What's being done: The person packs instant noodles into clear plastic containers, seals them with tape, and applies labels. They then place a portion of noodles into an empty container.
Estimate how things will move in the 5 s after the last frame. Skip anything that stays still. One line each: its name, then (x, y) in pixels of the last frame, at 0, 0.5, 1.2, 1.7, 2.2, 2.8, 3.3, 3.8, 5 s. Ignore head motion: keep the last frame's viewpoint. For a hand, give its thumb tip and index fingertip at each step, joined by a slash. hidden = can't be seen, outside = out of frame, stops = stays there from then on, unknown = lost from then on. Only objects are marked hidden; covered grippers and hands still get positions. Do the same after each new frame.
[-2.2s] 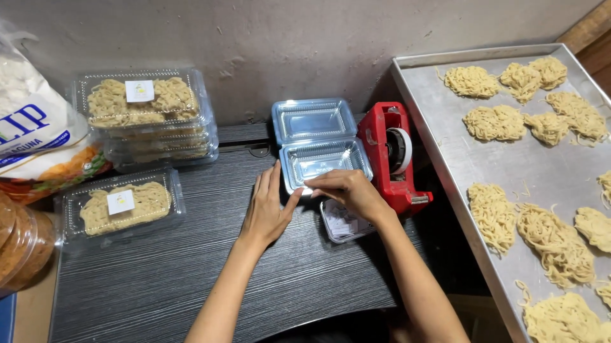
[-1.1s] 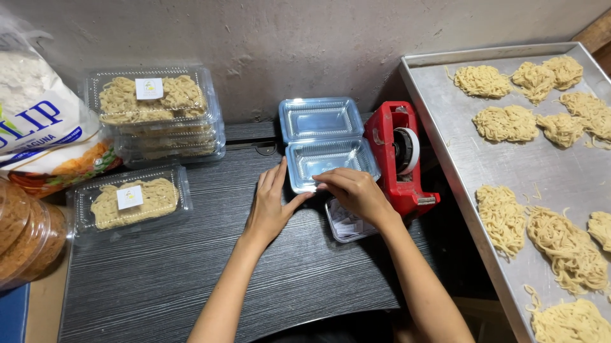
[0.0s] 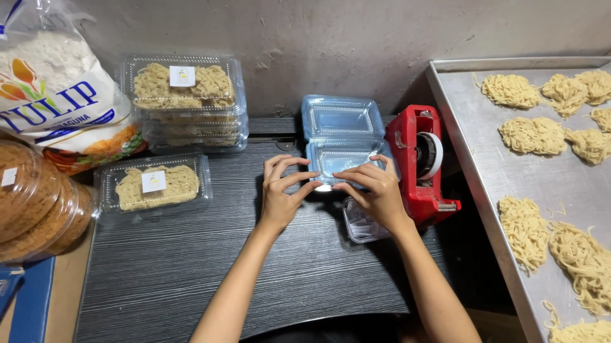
clear plastic clamshell container: (346, 141) (345, 140) (345, 140) (344, 140) (343, 142) (316, 162) (276, 176) (261, 223) (267, 217)
left hand: (321, 181)/(318, 174) (321, 183)/(318, 175) (320, 189)/(319, 181) (324, 192)/(318, 183) (321, 187)/(315, 183) (280, 156)/(276, 146) (237, 159)/(235, 139) (228, 146)/(232, 145) (507, 195)/(484, 189)
right hand: (336, 183)/(335, 177) (337, 182)/(336, 179) (335, 181)/(332, 180) (334, 177)/(334, 180) (367, 167)/(361, 172) (299, 223)/(300, 219) (284, 237)/(286, 229) (273, 272)/(268, 265) outside

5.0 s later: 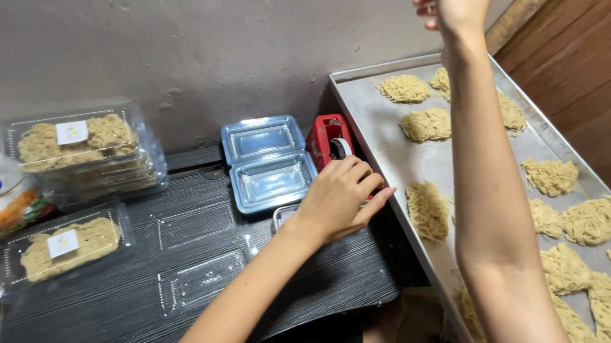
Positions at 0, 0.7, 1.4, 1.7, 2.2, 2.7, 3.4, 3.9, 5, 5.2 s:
portion of yellow noodles: (441, 81) (446, 80) (444, 79) (448, 79) (449, 78) (449, 79) (470, 73) (409, 98) (171, 248) (177, 246)
left hand: (389, 189)/(374, 187) (422, 203)/(402, 189) (423, 202)/(402, 189) (425, 203)/(403, 190) (425, 201)/(403, 187) (424, 200)/(404, 185) (423, 199)/(405, 185) (403, 169)/(386, 132) (200, 261)/(182, 233) (205, 262)/(186, 232)
right hand: outside (430, 86)/(463, 76) (425, 83)/(437, 73) (427, 80)/(443, 78) (433, 75)/(451, 75) (432, 77)/(450, 77) (475, 53)/(479, 62) (400, 64)/(389, 79) (185, 258)/(183, 237) (190, 255)/(189, 246)

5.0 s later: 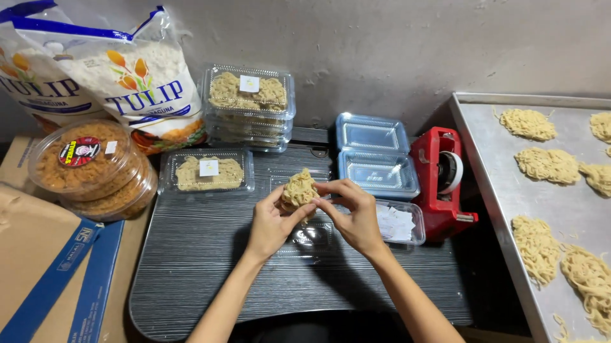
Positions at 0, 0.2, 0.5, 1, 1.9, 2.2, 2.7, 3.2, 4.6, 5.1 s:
portion of yellow noodles: (300, 191) (301, 191) (302, 197) (307, 194) (314, 197) (314, 196) (318, 207) (320, 206) (317, 203) (313, 201)
left hand: (320, 209)/(307, 183) (320, 212)/(308, 184) (315, 212)/(308, 176) (312, 209)/(303, 203) (315, 215)/(303, 199) (313, 214)/(308, 205) (316, 220)/(310, 202) (316, 214)/(315, 205) (306, 209)/(306, 204) (310, 212)/(312, 198)
right hand: (311, 201)/(314, 184) (312, 202)/(314, 193) (317, 201)/(316, 197) (315, 210)/(317, 197) (333, 204)/(336, 204) (326, 207)/(327, 198) (317, 227)/(316, 200) (331, 202)/(326, 192) (326, 207)/(321, 189) (321, 212)/(317, 192)

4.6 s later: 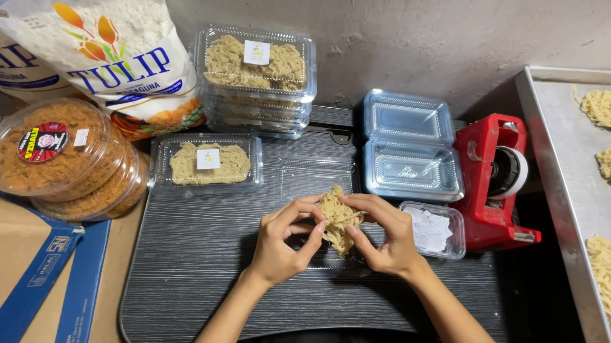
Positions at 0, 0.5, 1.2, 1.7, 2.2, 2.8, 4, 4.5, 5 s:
portion of yellow noodles: (338, 220) (333, 217) (327, 223) (326, 211) (326, 224) (325, 230) (325, 220) (326, 230) (338, 220)
left hand: (323, 228)/(323, 221) (328, 230)/(331, 214) (331, 225)/(334, 218) (335, 239)/(336, 236) (338, 246)/(337, 196) (325, 241)/(328, 217) (325, 236)/(324, 229) (337, 239)/(340, 218) (324, 227)/(329, 218)
right hand: (349, 226)/(343, 202) (342, 231)/(337, 205) (341, 232)/(337, 209) (349, 218)/(348, 222) (348, 227)/(348, 223) (351, 237)/(349, 228) (341, 231)/(346, 222) (346, 217)/(347, 215) (330, 251)/(342, 189)

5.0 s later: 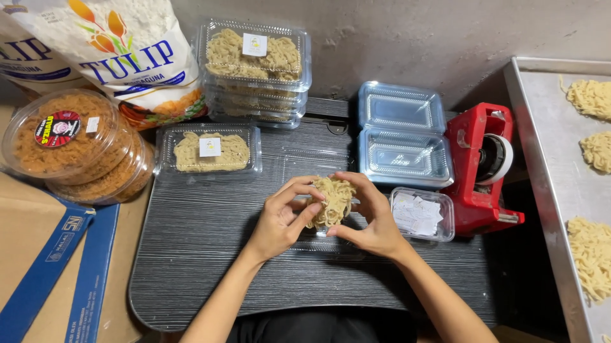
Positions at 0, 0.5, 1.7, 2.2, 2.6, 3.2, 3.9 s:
portion of yellow noodles: (331, 201) (334, 193) (340, 190) (338, 196) (338, 194) (342, 189) (341, 187)
left hand: (318, 207)/(323, 199) (325, 220)/(325, 177) (317, 202)/(318, 203) (320, 211)/(317, 209) (319, 206)/(316, 199) (312, 208)/(318, 203) (318, 214)/(316, 209)
right hand: (324, 230)/(335, 173) (340, 210)/(349, 161) (348, 202)/(355, 162) (343, 210)/(348, 169) (344, 207)/(350, 170) (347, 202)/(354, 166) (347, 202)/(357, 171)

